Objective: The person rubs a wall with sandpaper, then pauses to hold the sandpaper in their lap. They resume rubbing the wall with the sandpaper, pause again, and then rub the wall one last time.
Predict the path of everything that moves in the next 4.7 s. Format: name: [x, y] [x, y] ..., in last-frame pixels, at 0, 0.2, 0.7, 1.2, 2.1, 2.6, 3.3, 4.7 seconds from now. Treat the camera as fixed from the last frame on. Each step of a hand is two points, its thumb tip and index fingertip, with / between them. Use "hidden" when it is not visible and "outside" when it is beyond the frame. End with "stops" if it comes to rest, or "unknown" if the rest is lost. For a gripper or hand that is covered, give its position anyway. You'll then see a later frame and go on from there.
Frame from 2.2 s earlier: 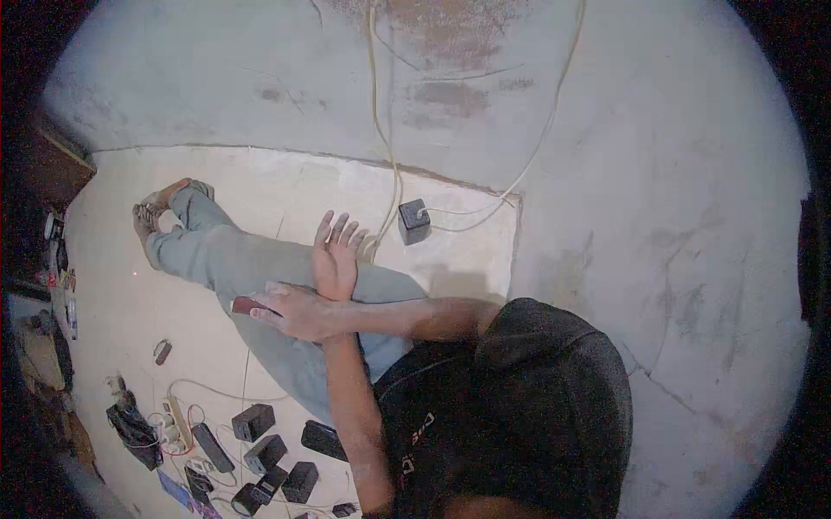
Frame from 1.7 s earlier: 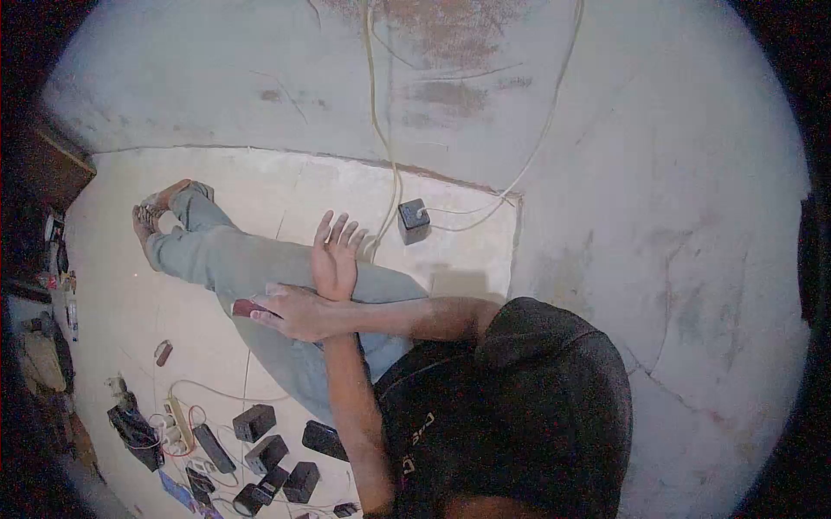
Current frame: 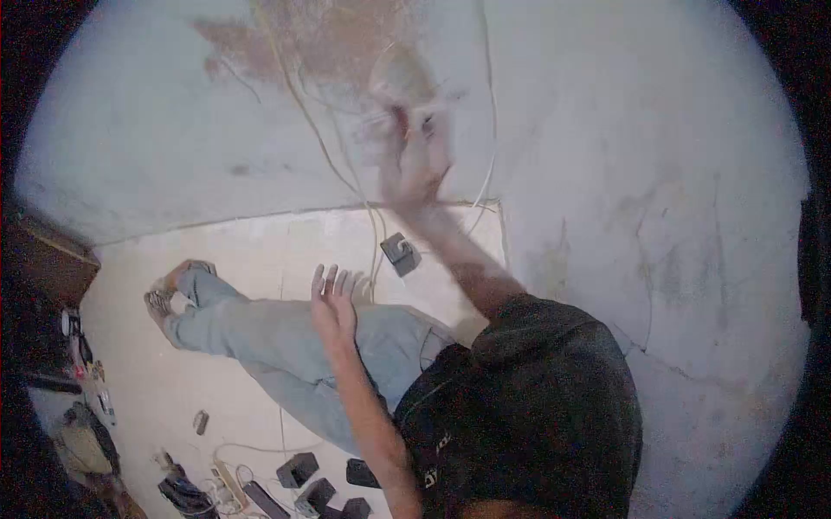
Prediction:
folded reddish-brown sandpaper: [401, 88] [441, 27] [459, 3] [442, 1] outside outside outside outside
right hand: [387, 131]/[387, 112] [426, 59]/[428, 38] [423, 6]/[441, 13] [427, 4]/[439, 10] outside outside outside outside

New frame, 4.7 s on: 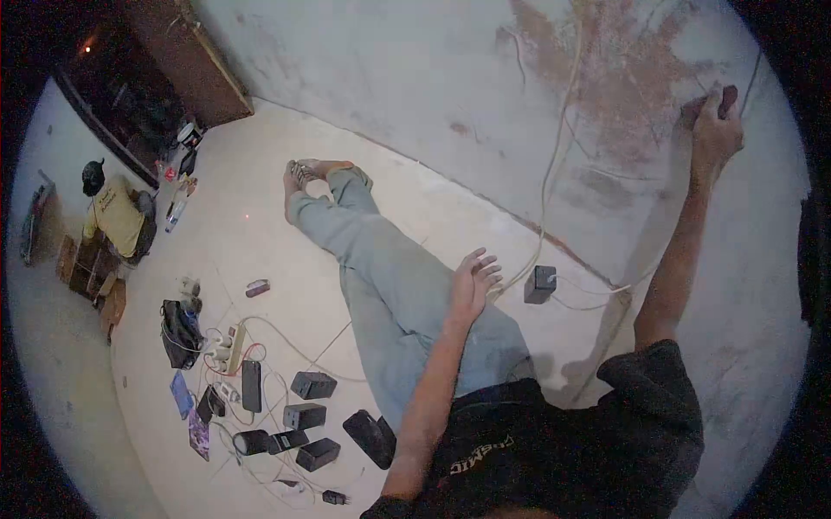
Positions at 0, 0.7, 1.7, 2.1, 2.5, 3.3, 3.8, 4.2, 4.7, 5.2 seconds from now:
folded reddish-brown sandpaper: [709, 105] [703, 115] [674, 141] [706, 110] [702, 113] [722, 100] [722, 104] [683, 141] [714, 108] [728, 104]
right hand: [710, 89]/[712, 105] [699, 93]/[700, 109] [664, 124]/[666, 136] [702, 94]/[699, 104] [698, 93]/[707, 98] [712, 93]/[710, 103] [718, 89]/[714, 97] [671, 129]/[681, 119] [708, 93]/[713, 92] [727, 86]/[733, 99]

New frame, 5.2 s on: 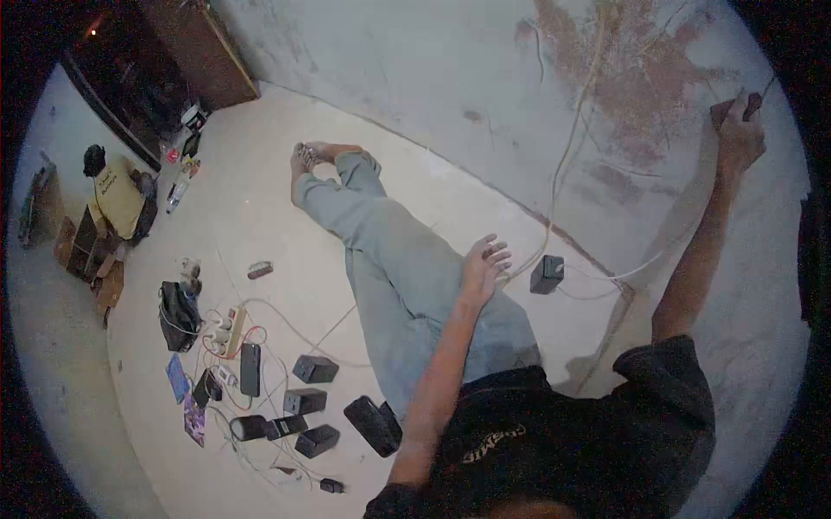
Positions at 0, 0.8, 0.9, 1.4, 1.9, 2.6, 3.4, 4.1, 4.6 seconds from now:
folded reddish-brown sandpaper: [736, 109] [717, 127] [709, 130] [713, 118] [734, 107] [712, 104] [693, 117] [679, 116] [550, 180]
right hand: [736, 93]/[742, 105] [709, 114]/[709, 122] [708, 117]/[707, 130] [707, 108]/[707, 118] [722, 94]/[721, 99] [704, 91]/[714, 86] [688, 105]/[695, 96] [679, 105]/[677, 111] [542, 167]/[549, 169]

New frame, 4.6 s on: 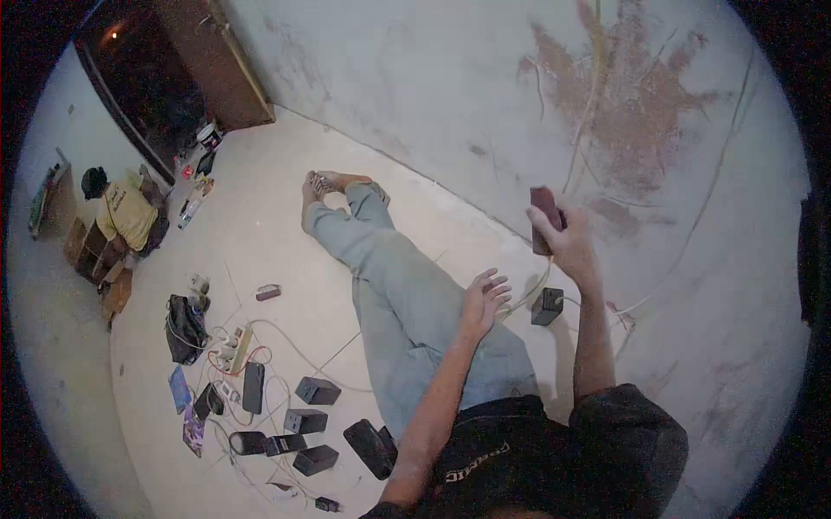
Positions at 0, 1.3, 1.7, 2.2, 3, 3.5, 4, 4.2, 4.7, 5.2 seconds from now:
folded reddish-brown sandpaper: [545, 217] [453, 289] [451, 291] [451, 290] [451, 289] [451, 289] [447, 284] [448, 290] [460, 292] [567, 248]
left hand: [487, 275]/[494, 267] [463, 272]/[492, 265] [457, 273]/[492, 265] [459, 275]/[494, 267] [460, 274]/[491, 265] [458, 277]/[487, 268] [478, 275]/[494, 265] [484, 275]/[495, 265] [480, 284]/[502, 265] [458, 241]/[457, 224]
right hand: [537, 205]/[545, 206] [443, 278]/[466, 262] [440, 281]/[477, 260] unknown

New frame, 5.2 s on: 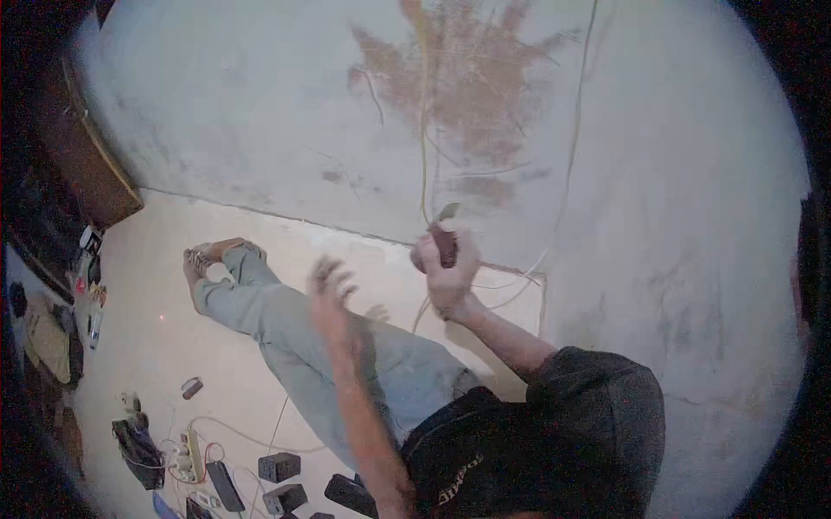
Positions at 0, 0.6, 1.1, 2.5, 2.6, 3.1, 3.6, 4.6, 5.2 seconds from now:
folded reddish-brown sandpaper: [441, 241] [472, 216] [471, 226] [550, 104] [544, 128] [555, 77] [577, 51] [555, 125] [562, 111]
cigarette: hidden hidden hidden [164, 301] [200, 283] [366, 279] [374, 304] [372, 310] [372, 311]
left hand: [332, 275]/[326, 259] [70, 392]/[53, 342] [92, 363]/[77, 309] [166, 326]/[154, 247] [205, 298]/[192, 241] [372, 273]/[377, 262] [384, 294]/[386, 285] stops
right hand: [421, 237]/[429, 232] [447, 216]/[460, 212] [438, 224]/[453, 226] [539, 107]/[544, 98] [529, 126]/[533, 116] [538, 79]/[543, 70] [556, 57]/[562, 41] [541, 121]/[545, 111] [545, 102]/[552, 93]

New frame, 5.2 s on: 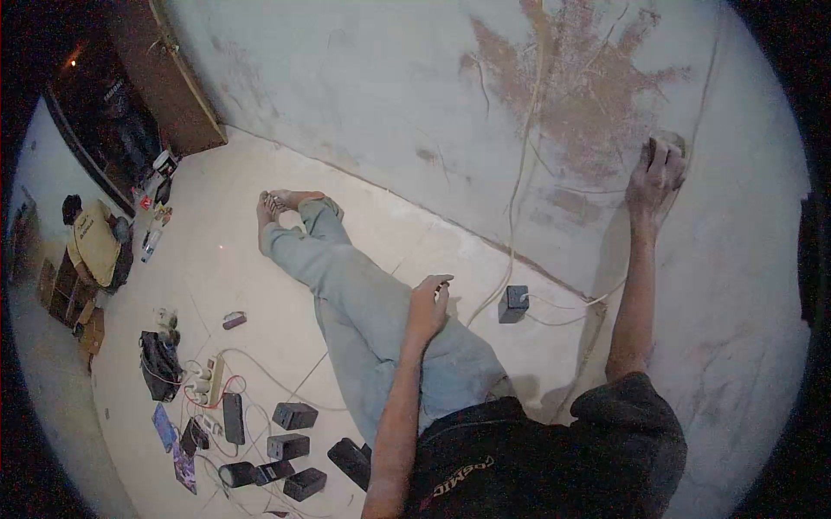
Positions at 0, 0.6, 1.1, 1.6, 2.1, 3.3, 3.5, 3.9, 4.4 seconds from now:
folded reddish-brown sandpaper: [663, 148] [679, 110] [697, 79] [672, 115] [664, 138] [698, 88] [659, 147] [699, 87] [685, 115]
right hand: [649, 135]/[657, 127] [665, 102]/[672, 93] [676, 72]/[685, 63] [656, 112]/[665, 102] [653, 134]/[657, 121] [683, 79]/[693, 72] [645, 137]/[651, 128] [676, 77]/[687, 71] [670, 107]/[675, 101]

